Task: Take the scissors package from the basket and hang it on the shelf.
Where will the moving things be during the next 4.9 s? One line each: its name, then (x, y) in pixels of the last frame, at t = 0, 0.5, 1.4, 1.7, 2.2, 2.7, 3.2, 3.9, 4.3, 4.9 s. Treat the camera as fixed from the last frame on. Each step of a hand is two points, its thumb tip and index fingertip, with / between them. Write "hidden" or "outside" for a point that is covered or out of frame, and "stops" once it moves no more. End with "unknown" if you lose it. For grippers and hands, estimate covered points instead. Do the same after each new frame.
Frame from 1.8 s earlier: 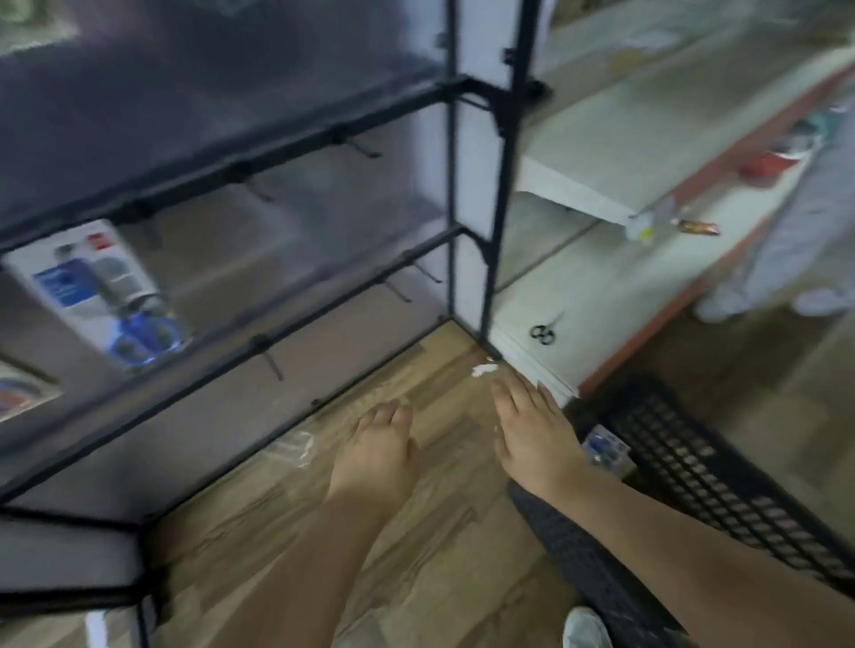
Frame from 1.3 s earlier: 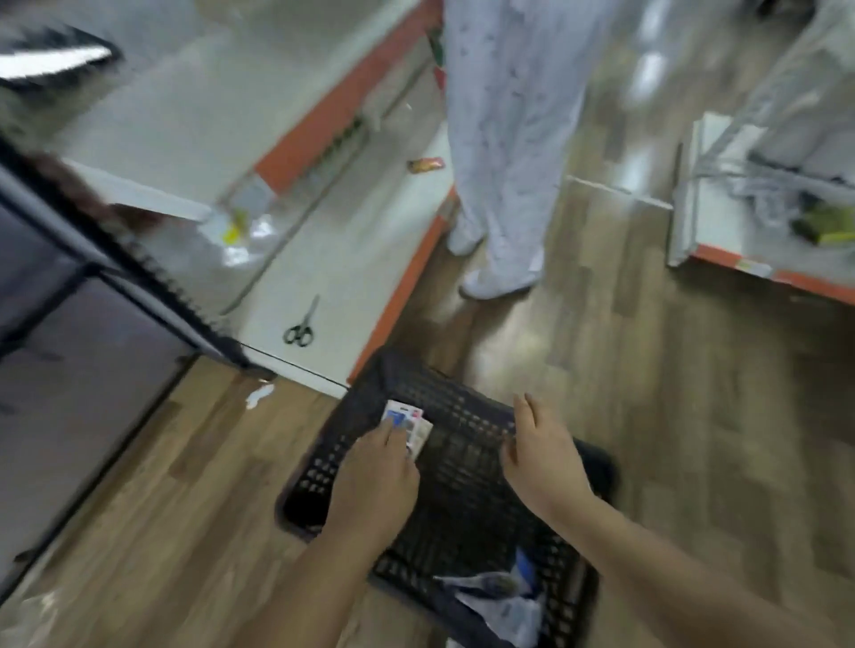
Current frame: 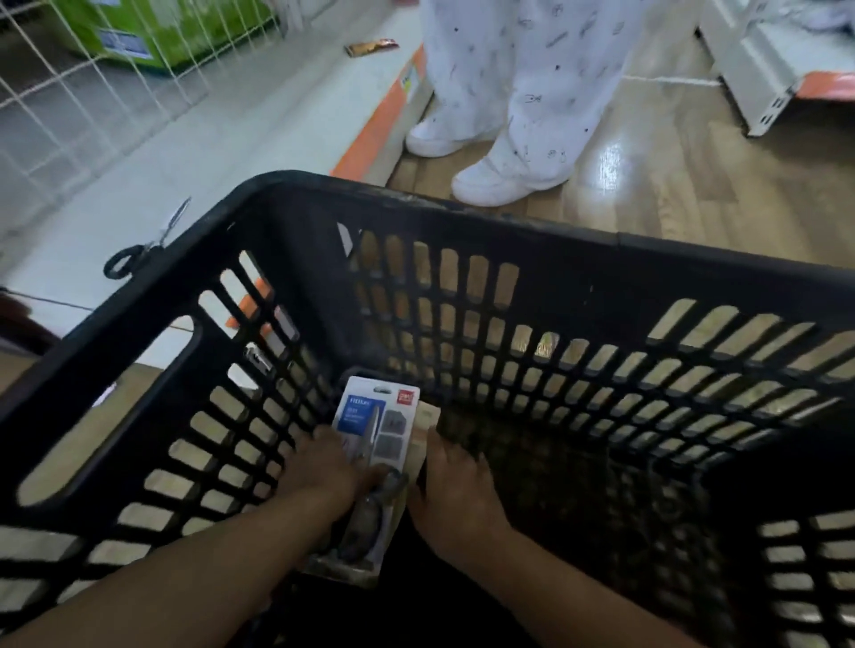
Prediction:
black-handled scissors on white and blue card: (366, 470) (347, 495) (351, 503) (358, 492) (368, 500) (377, 485) hidden hidden hidden hidden
blue-handled scissors on beige card: (422, 441) (401, 465) (412, 501) (446, 478) (471, 507) (490, 531) hidden hidden hidden hidden
left hand: (389, 466)/(331, 439) (366, 495)/(323, 450) (358, 501)/(346, 462) (371, 486)/(361, 458) (368, 462)/(370, 454) (370, 450)/(378, 446) unknown
right hand: (403, 472)/(423, 421) (402, 453)/(420, 435) (423, 431)/(438, 439) (470, 430)/(485, 431) (499, 487)/(494, 496) (514, 507)/(485, 489) unknown

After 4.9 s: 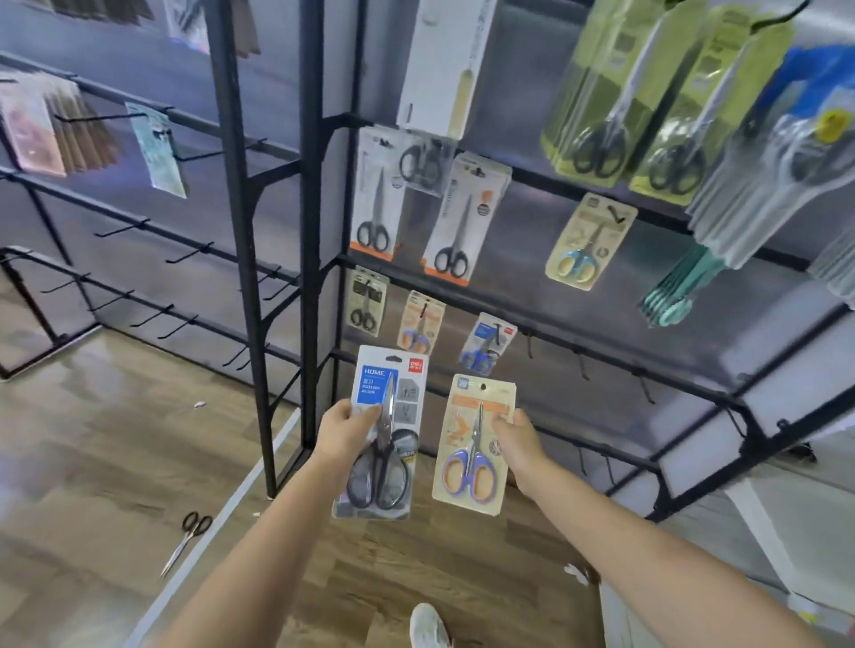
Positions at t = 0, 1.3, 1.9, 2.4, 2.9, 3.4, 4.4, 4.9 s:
black-handled scissors on white and blue card: (383, 433) (381, 418) (398, 418) (508, 419) (519, 401) (516, 379) (521, 359) (521, 359)
blue-handled scissors on beige card: (474, 444) (424, 344) (416, 325) (416, 325) (416, 325) (416, 325) (416, 325) hidden
left hand: (378, 403)/(376, 407) (375, 399)/(376, 400) (392, 398)/(393, 401) (485, 423)/(479, 421) (497, 401)/(494, 400) (494, 392)/(492, 384) (596, 472)/(582, 467) outside
right hand: (496, 415)/(492, 417) (434, 327)/(436, 330) (421, 346)/(421, 341) (529, 379)/(528, 377) (543, 362)/(541, 360) (539, 345)/(538, 348) (648, 507)/(674, 483) outside

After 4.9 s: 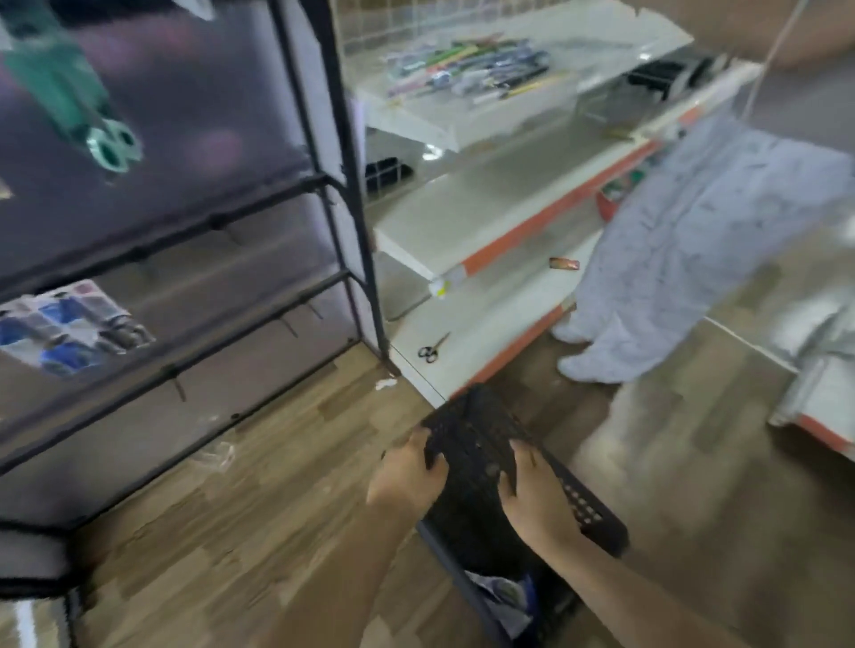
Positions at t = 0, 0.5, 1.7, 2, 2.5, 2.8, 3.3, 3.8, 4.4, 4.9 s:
scissors pouch with blue header and yellow sticker: (508, 591) (508, 591) (504, 593) (510, 553) (478, 515) (475, 516) (472, 509) (471, 507) (495, 428) (434, 120)
scissors pouch with blue and white header: (505, 616) (505, 616) (505, 616) (505, 616) (499, 612) (504, 612) (503, 534) (493, 528) (534, 440) (547, 95)
left hand: (440, 450)/(427, 424) (529, 527)/(523, 508) (506, 596)/(504, 603) (505, 566)/(500, 566) (483, 518)/(483, 521) (479, 519)/(481, 520) (476, 510)/(474, 514) (475, 505)/(472, 509) (497, 420)/(494, 417) (422, 115)/(426, 122)
right hand: (502, 467)/(511, 434) (588, 538)/(593, 515) (534, 544)/(545, 535) (543, 551)/(550, 544) (499, 606)/(503, 606) (504, 587)/(505, 595) (512, 535)/(501, 546) (495, 527)/(492, 533) (537, 435)/(533, 437) (525, 77)/(514, 111)

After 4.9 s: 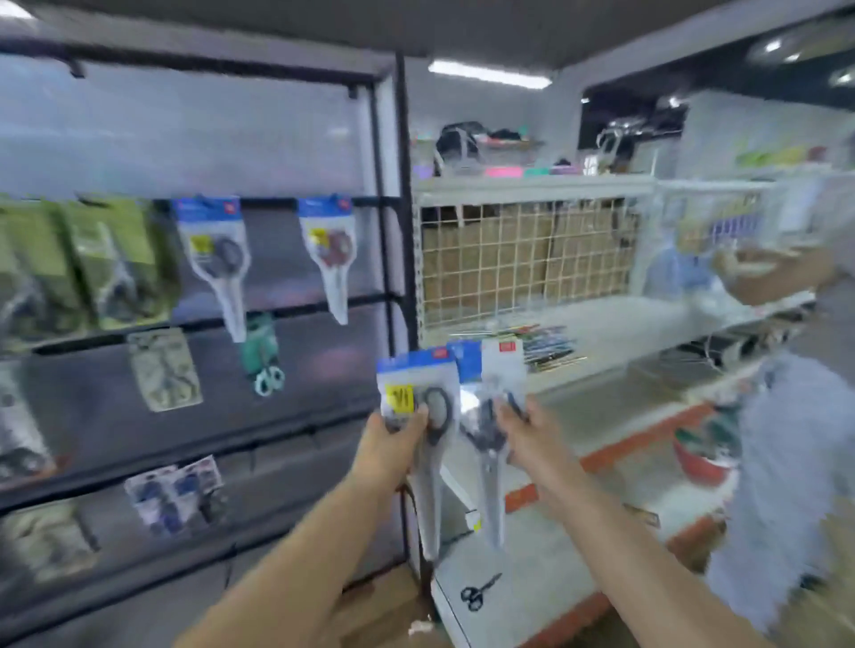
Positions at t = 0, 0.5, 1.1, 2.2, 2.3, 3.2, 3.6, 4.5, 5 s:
scissors pouch with blue header and yellow sticker: (422, 425) (231, 480) (104, 419) (156, 365) (171, 354) (155, 291) (155, 291) (162, 292) (159, 308)
scissors pouch with blue and white header: (489, 418) (293, 479) (111, 381) (182, 300) (198, 297) (160, 232) (161, 224) (171, 231) (117, 206)
left hand: (425, 413)/(425, 420) (225, 449)/(226, 457) (104, 391)/(103, 395) (158, 345)/(163, 346) (171, 336)/(174, 337) (152, 273)/(160, 271) (153, 273)/(159, 272) (159, 281)/(166, 278) (157, 297)/(164, 291)
right hand: (490, 397)/(489, 412) (339, 429)/(347, 458) (211, 354)/(211, 364) (247, 303)/(260, 316) (254, 297)/(260, 310) (220, 221)/(216, 219) (225, 207)/(228, 219) (225, 218)/(238, 228) (215, 229)/(213, 227)

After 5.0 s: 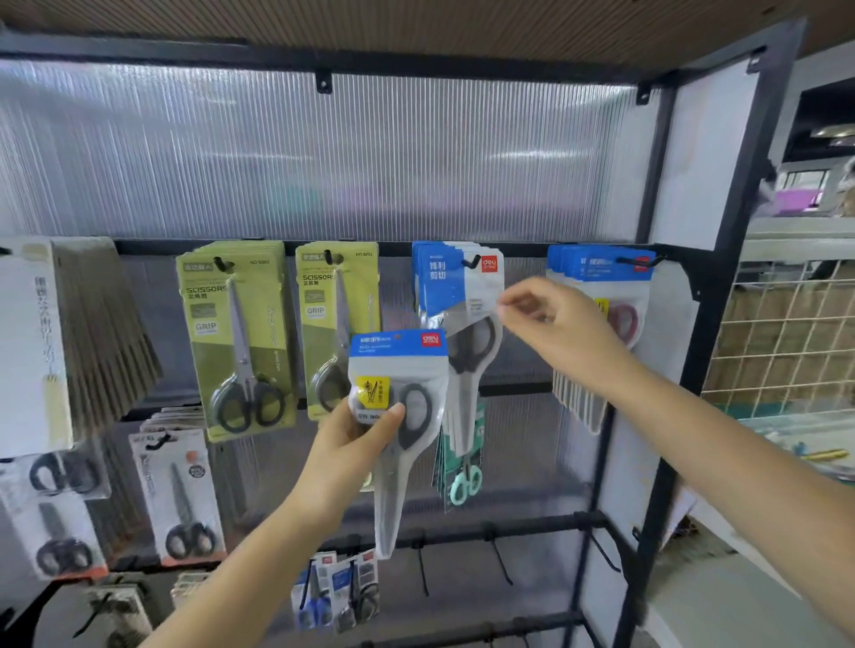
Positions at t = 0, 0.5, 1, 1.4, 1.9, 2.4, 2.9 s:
scissors pouch with blue header and yellow sticker: (398, 420) (461, 442) (476, 374) (474, 342) (465, 339) stops
left hand: (399, 404)/(405, 391) (461, 437)/(469, 431) (463, 385)/(456, 387) (459, 348)/(449, 356) (452, 352)/(443, 356) (449, 345)/(434, 348) (450, 343)/(432, 351)
right hand: (494, 308)/(491, 306) (482, 358)/(479, 353) (494, 280)/(497, 272) (492, 252)/(490, 246) (484, 282)/(490, 256) (479, 282)/(486, 244) (486, 295)/(495, 241)

